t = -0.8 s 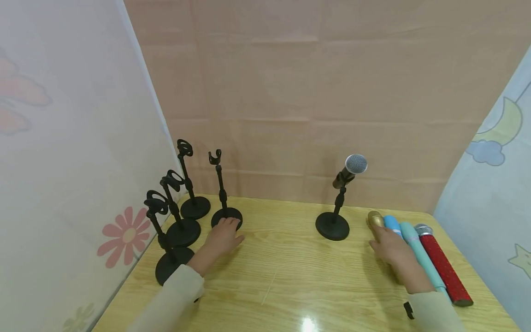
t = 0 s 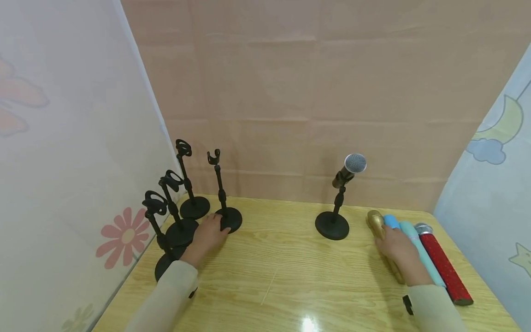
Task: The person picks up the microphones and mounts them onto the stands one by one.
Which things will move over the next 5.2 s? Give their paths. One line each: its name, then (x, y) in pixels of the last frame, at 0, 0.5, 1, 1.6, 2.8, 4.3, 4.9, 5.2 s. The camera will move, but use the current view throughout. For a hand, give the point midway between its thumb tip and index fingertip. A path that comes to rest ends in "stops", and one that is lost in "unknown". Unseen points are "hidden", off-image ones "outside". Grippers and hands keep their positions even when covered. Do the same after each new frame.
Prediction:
gold microphone: (381, 232) (381, 231) (378, 231) (376, 229) (383, 223) (376, 208) (366, 204) (361, 203)
black microphone stand with U-shaped clip: (222, 196) (222, 195) (222, 195) (223, 196) (238, 206) (265, 222) (276, 228) (282, 231)
left hand: (227, 225) (227, 220) (228, 221) (229, 223) (244, 233) (269, 250) (280, 257) (285, 260)
right hand: (388, 234) (390, 239) (386, 244) (388, 242) (377, 214) (366, 205) (356, 202) (352, 201)

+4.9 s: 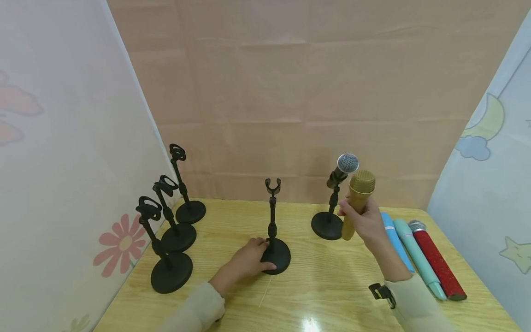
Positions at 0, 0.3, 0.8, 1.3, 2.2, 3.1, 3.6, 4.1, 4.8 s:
gold microphone: (355, 203) (352, 201) (346, 197) (339, 190) (332, 175) (321, 183) (319, 184) (317, 192) (318, 192)
black microphone stand with U-shaped clip: (272, 230) (278, 233) (287, 238) (295, 242) (300, 246) (307, 251) stops
left hand: (276, 259) (282, 261) (291, 267) (297, 272) (303, 275) (309, 280) stops
right hand: (349, 201) (345, 201) (338, 198) (331, 198) (317, 181) (303, 196) (305, 196) (303, 199) (303, 202)

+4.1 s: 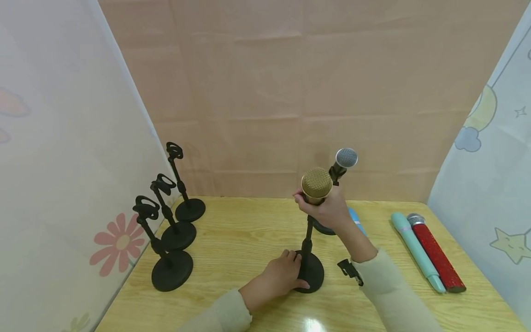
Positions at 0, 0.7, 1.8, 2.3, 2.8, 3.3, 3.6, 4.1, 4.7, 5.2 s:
gold microphone: (315, 188) (317, 188) (318, 187) (318, 187) (318, 187) (318, 187) (318, 187) (318, 187) (315, 212) (315, 211)
left hand: (309, 276) (309, 276) (307, 263) (309, 251) (314, 248) stops
right hand: (302, 195) (302, 198) (327, 223) (321, 246) (311, 263) (311, 269) (313, 273) (315, 275) unknown

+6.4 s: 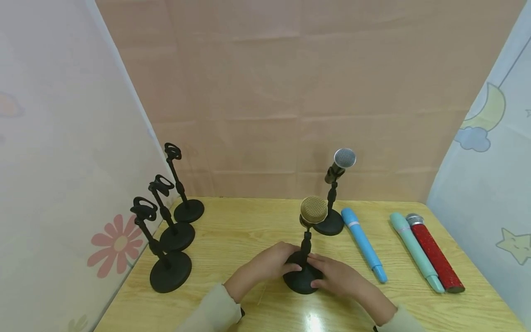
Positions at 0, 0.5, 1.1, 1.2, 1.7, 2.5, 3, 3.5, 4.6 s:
gold microphone: (314, 212) (313, 211) (307, 202) (307, 201) (304, 191) (300, 182) (300, 176) (298, 170) (297, 163)
black microphone stand with U-shaped clip: (306, 247) (306, 247) (302, 238) (301, 237) (299, 227) (296, 218) (295, 212) (295, 206) (294, 198)
left hand: (308, 265) (300, 276) (299, 265) (299, 264) (298, 254) (296, 245) (297, 238) (296, 233) (297, 225)
right hand: (313, 276) (312, 278) (309, 266) (309, 265) (306, 255) (303, 244) (302, 237) (301, 232) (300, 223)

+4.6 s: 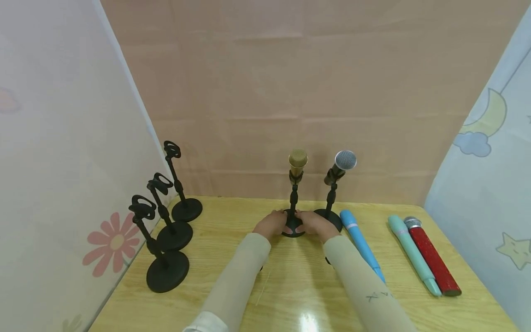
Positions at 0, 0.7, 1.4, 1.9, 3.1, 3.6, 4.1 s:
left hand: (295, 226) (294, 224) (275, 232) (256, 243) (187, 294) (161, 282) (168, 272)
right hand: (299, 224) (300, 224) (321, 222) (348, 227) (364, 243) (364, 246) (367, 247)

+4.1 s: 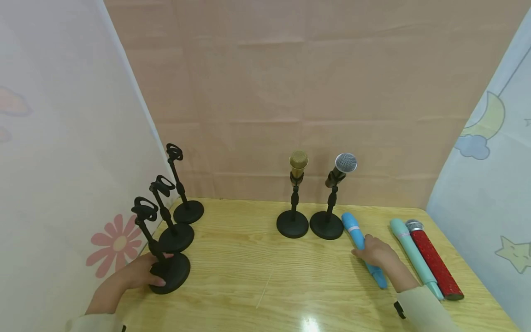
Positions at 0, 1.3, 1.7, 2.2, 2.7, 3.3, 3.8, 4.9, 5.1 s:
blue microphone: (363, 248) (367, 235) (366, 233) (363, 234) (354, 225) (349, 221) (337, 217) (317, 196) (315, 193)
black microphone stand with ring clip: (155, 247) (179, 249) (191, 249) (206, 250) (225, 252) (243, 252) (256, 253) (280, 252) (283, 251)
left hand: (169, 274) (193, 274) (202, 276) (214, 277) (228, 281) (247, 280) (259, 281) (282, 281) (284, 280)
right hand: (368, 250) (370, 232) (363, 229) (360, 227) (352, 220) (341, 216) (331, 213) (311, 196) (306, 192)

